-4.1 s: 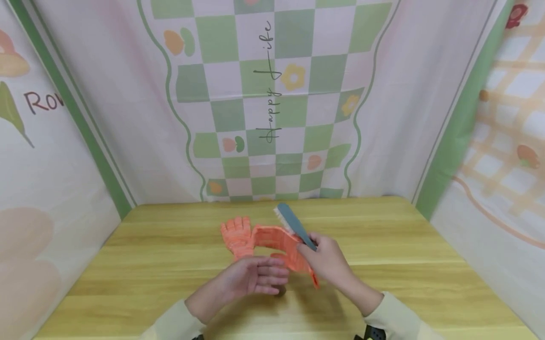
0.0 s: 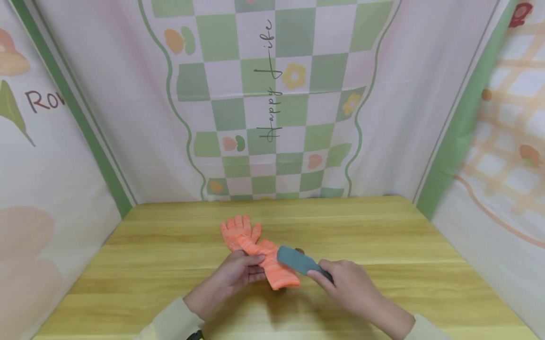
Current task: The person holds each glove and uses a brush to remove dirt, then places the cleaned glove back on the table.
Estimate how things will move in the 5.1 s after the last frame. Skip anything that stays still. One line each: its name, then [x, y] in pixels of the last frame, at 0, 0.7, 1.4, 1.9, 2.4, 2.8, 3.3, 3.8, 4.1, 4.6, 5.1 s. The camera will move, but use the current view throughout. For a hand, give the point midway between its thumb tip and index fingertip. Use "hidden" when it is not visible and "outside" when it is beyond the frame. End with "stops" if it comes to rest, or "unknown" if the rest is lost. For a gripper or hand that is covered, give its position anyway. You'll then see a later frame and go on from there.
blue scrub brush with white bristles: [306, 265] [300, 255] [292, 263] [299, 264] [312, 259] [299, 258] [293, 266] [298, 268] [301, 268] [319, 267] [323, 268]
left hand: [278, 256] [279, 257] [277, 257] [279, 258] [272, 254] [280, 259] [279, 259] [278, 257] [279, 257] [271, 250] [269, 247]
right hand: [330, 278] [322, 268] [314, 275] [321, 278] [333, 273] [323, 272] [316, 280] [321, 282] [325, 283] [339, 279] [344, 280]

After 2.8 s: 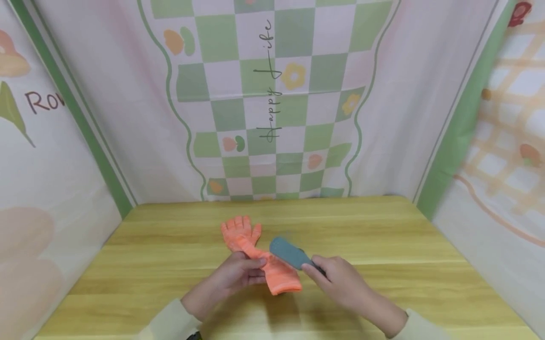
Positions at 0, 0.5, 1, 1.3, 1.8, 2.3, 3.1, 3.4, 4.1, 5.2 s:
orange knit glove: [276, 269] [274, 272] [273, 270] [274, 270] [269, 259] [266, 255] [270, 237] [273, 233] [281, 227] [281, 235]
blue scrub brush with white bristles: [299, 258] [293, 266] [299, 268] [301, 268] [319, 267] [323, 268] [331, 272] [333, 272] stops
left hand: [280, 259] [279, 259] [279, 257] [279, 257] [271, 251] [269, 247] [276, 231] [281, 226] [288, 221] [282, 240]
right hand: [323, 272] [316, 280] [321, 282] [325, 283] [339, 279] [344, 279] [351, 284] [354, 284] stops

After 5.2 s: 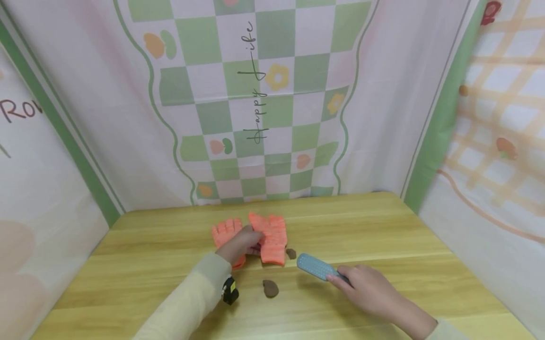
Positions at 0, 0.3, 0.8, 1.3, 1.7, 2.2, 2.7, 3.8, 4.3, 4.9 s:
blue scrub brush with white bristles: [325, 271] [326, 271] [325, 271] [324, 271] [326, 259] [325, 247] [324, 240] [320, 248] [321, 250] hidden
left hand: [273, 240] [271, 239] [268, 236] [266, 237] [261, 235] [254, 236] [245, 242] [238, 251] [237, 251] unknown
right hand: [346, 282] [347, 283] [346, 283] [345, 281] [347, 271] [343, 262] [342, 252] [333, 255] [334, 257] unknown

